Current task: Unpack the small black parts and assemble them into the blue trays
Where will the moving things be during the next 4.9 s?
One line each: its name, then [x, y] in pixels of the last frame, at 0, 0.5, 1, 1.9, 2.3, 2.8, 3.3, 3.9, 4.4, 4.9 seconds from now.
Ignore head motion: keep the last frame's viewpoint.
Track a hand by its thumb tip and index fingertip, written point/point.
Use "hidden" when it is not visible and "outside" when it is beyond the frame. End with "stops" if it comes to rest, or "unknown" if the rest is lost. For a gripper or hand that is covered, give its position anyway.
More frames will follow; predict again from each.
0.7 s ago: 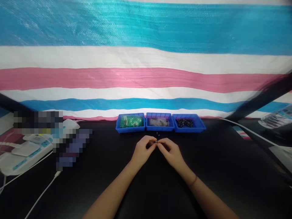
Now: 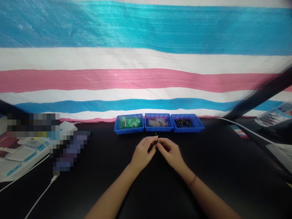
right hand: [159, 144]/[156, 140] [179, 130]/[178, 124] [163, 141]/[160, 140] [159, 143]/[156, 142] [159, 144]/[156, 143] [159, 143]/[155, 141] [159, 142]/[158, 141] [163, 138]/[163, 137] [180, 130]/[180, 126] [158, 141]/[153, 137]

